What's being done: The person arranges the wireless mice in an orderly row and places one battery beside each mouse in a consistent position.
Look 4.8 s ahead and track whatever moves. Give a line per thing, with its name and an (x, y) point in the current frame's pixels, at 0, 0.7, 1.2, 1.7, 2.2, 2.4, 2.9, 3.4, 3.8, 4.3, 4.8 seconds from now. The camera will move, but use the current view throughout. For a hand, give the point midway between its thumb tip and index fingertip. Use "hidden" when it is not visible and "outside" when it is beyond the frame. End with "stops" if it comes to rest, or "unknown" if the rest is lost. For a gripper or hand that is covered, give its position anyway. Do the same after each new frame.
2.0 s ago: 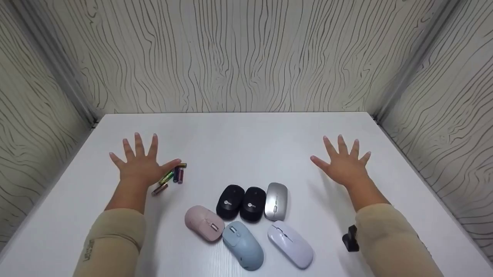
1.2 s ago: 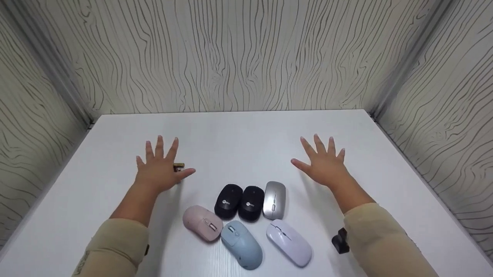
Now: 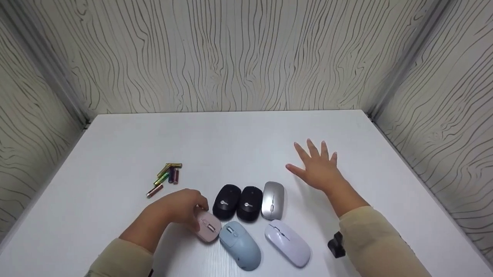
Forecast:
pink wireless mouse: (202, 223) (202, 223) (202, 223) (202, 223) (202, 223) (202, 223) (202, 224) (199, 212) (203, 185) (208, 168) (208, 166)
left hand: (208, 226) (207, 227) (207, 227) (207, 227) (208, 227) (207, 229) (207, 233) (206, 221) (209, 196) (215, 177) (215, 174)
right hand: (297, 161) (284, 180) (276, 203) (279, 208) (284, 212) stops

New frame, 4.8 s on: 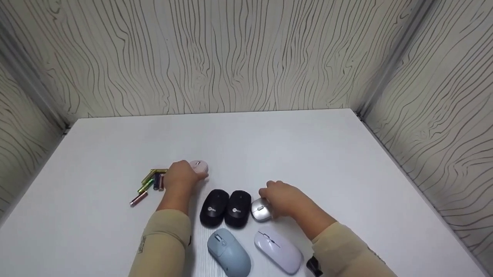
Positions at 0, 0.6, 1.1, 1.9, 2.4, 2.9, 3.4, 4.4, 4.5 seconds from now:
black wireless mouse: (214, 208) (214, 208) (214, 208) (214, 208) (214, 208) (215, 208) (217, 208) (225, 180) (228, 177)
left hand: (203, 179) (198, 170) (198, 164) (193, 168) (220, 188) (227, 206) (227, 210) (232, 180) (235, 177)

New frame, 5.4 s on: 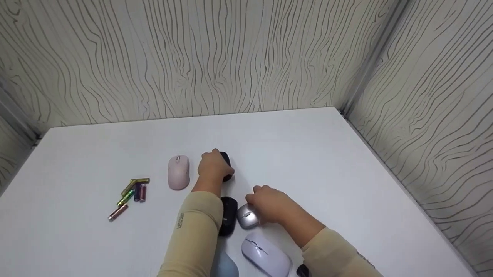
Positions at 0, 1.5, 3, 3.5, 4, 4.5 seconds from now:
silver wireless mouse: (253, 213) (253, 213) (252, 214) (254, 213) (259, 181) (261, 163)
left hand: (230, 168) (231, 175) (237, 214) stops
right hand: (265, 220) (265, 221) (265, 220) (266, 219) (265, 193) (266, 171)

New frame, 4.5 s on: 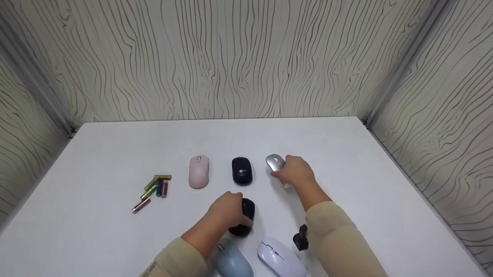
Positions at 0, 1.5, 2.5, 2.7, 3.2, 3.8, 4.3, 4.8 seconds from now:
black wireless mouse: (243, 217) (243, 217) (243, 217) (243, 217) (243, 217) (243, 217) (243, 217) (231, 214)
lavender wireless mouse: (282, 259) (282, 259) (282, 259) (282, 259) (282, 260) (286, 249) (285, 245) (286, 244)
left hand: (253, 217) (252, 216) (252, 217) (253, 216) (252, 217) (252, 217) (254, 220) (241, 214)
right hand: (284, 177) (286, 172) (286, 185) (282, 213) (279, 259) (282, 252) (282, 247) (283, 247)

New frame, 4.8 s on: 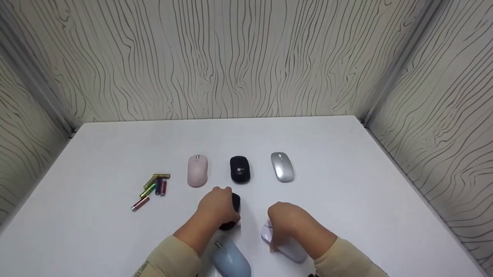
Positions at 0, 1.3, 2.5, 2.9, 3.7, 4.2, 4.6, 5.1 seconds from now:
black wireless mouse: (230, 212) (197, 213) stops
light blue wireless mouse: (230, 259) (230, 259) (231, 261) (233, 260) (233, 258) (235, 251) (238, 245) (246, 216)
left hand: (239, 212) (207, 212) (234, 252) (241, 245) (246, 247) (249, 244) (250, 239) (256, 211)

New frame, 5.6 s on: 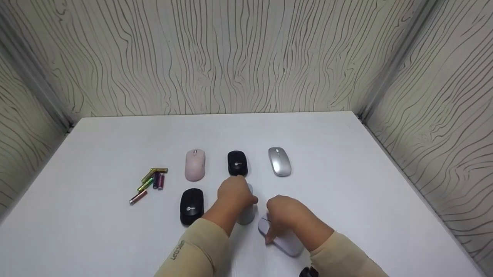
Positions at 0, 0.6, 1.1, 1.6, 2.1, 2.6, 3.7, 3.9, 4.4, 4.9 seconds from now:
lavender wireless mouse: (280, 235) (280, 235) (280, 235) (280, 235) (287, 218) (287, 198) stops
left hand: (254, 200) (255, 196) (255, 197) (256, 203) (256, 202) (256, 201) (256, 201) (257, 202) (232, 193) (208, 200)
right hand: (276, 236) (277, 239) (277, 239) (278, 240) (289, 217) (288, 198) stops

